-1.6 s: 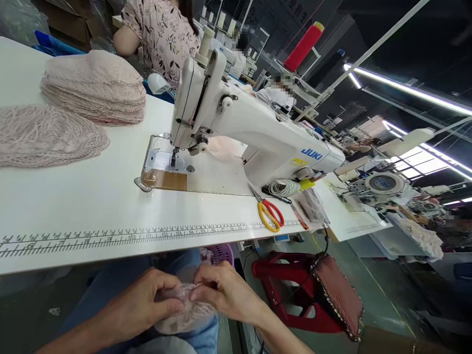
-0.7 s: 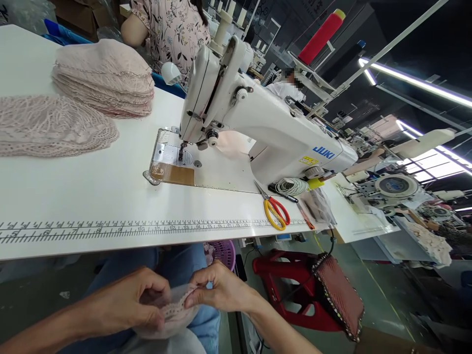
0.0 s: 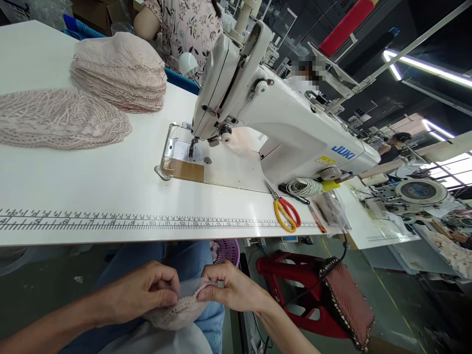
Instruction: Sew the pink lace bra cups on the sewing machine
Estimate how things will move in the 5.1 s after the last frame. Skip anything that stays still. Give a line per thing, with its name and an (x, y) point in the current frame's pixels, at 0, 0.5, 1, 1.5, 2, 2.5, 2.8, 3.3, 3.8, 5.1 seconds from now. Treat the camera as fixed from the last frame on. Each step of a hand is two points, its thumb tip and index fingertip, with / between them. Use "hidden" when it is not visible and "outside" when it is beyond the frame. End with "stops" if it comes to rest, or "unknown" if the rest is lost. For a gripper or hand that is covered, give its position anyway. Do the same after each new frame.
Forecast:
pink lace cup with mesh lining: (178, 307) (182, 305) (179, 309) (180, 310) (177, 310) (170, 311) (169, 313) (161, 316) (167, 316) hidden
left hand: (180, 299)/(170, 306) (175, 316)/(170, 315) (170, 315)/(162, 327) (166, 318)/(173, 327) (167, 317)/(167, 327) (164, 314)/(162, 321) (161, 315)/(164, 321) (156, 319)/(162, 328) (147, 335)/(142, 330) unknown
right hand: (195, 298)/(203, 299) (193, 300)/(200, 302) (192, 303)/(195, 305) (193, 319)/(193, 307) (189, 324)/(187, 311) (186, 317)/(185, 308) (190, 314)/(189, 306) (187, 314)/(187, 308) (181, 321)/(179, 312) unknown

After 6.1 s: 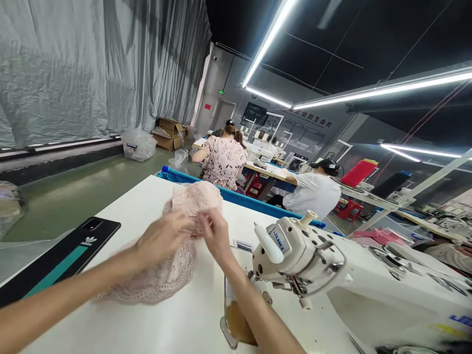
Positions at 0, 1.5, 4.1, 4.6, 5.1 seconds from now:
pink lace piece: hidden (102, 209) (168, 279) stops
pink lace piece: hidden (224, 319) hidden outside outside
sheer mesh lining piece: hidden hidden hidden (313, 293) outside
left hand: (185, 231)/(194, 227) (61, 216)/(84, 189) unknown
right hand: (205, 215)/(201, 214) (250, 285)/(243, 281) unknown

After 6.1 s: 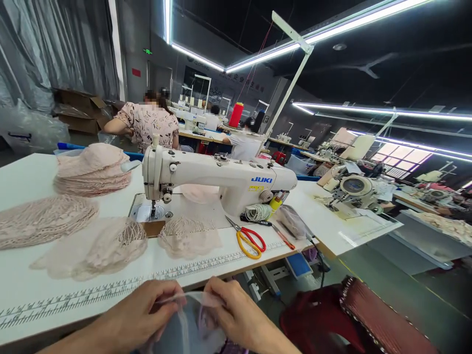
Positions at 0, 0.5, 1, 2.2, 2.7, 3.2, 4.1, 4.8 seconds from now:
sheer mesh lining piece: (188, 323) (193, 235) hidden (199, 225) stops
left hand: (189, 304)/(182, 321) (177, 229)/(183, 218) unknown
right hand: (214, 306)/(210, 311) (204, 225)/(207, 223) (192, 201)/(194, 199) (191, 200)/(193, 199) (192, 200)/(193, 199) (190, 200)/(191, 199) (192, 200)/(193, 200) (197, 194)/(197, 194)

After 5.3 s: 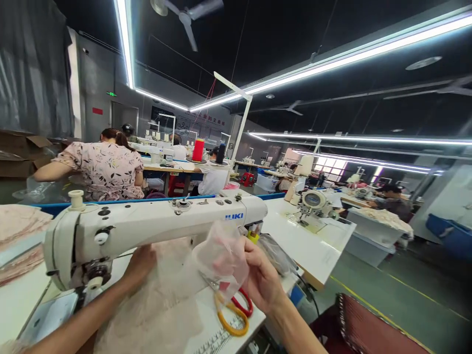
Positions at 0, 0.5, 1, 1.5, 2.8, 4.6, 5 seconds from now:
pink lace piece: (11, 348) (11, 348) (11, 348) (11, 348) outside outside outside
sheer mesh lining piece: (218, 260) outside hidden hidden outside outside outside
right hand: (237, 259)/(239, 264) outside outside unknown

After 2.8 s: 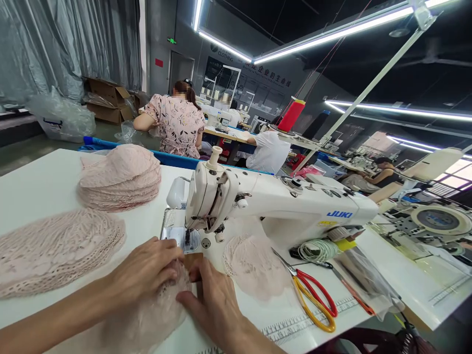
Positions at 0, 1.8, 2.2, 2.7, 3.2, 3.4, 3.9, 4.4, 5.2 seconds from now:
pink lace piece: (144, 315) (164, 297) (163, 294) (158, 274) (151, 259) (153, 256) (149, 251) (146, 239) (151, 267)
sheer mesh lining piece: (153, 311) (171, 283) (171, 280) (169, 259) (164, 242) (165, 240) (159, 236) (150, 226) (161, 253)
left hand: (171, 264)/(178, 267) (174, 255)/(180, 268) (171, 260)/(176, 261) (169, 244)/(187, 236) unknown
right hand: (185, 292)/(190, 278) (193, 279)/(189, 280) (194, 275)/(191, 276) (188, 285)/(188, 258) (188, 287)/(189, 265) (189, 282)/(191, 265) (194, 266)/(189, 264) (183, 294)/(188, 256) (190, 277)/(193, 253)

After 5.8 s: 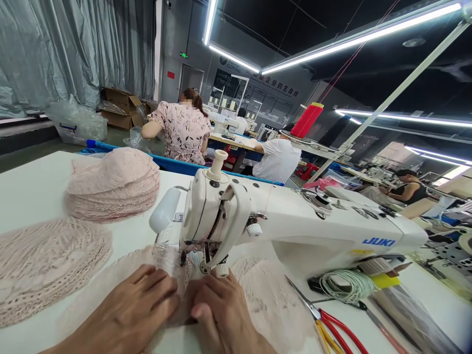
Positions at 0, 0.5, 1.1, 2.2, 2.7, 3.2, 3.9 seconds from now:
pink lace piece: (133, 287) (137, 291) (135, 293) (136, 288) (132, 287) (141, 270) (139, 268)
sheer mesh lining piece: (142, 275) (147, 281) (144, 278) (144, 275) (141, 273) (147, 258) (146, 257)
left hand: (180, 329)/(179, 312) (160, 309)/(173, 291) (166, 284)/(158, 307) (174, 339)/(175, 315) (175, 323)/(182, 307) (181, 287)/(182, 283) (178, 302)/(181, 296)
right hand: (200, 313)/(194, 309) (188, 292)/(186, 288) (183, 297)/(188, 308) (187, 320)/(184, 318) outside/(184, 306) (184, 327)/(187, 270) (187, 338)/(187, 291)

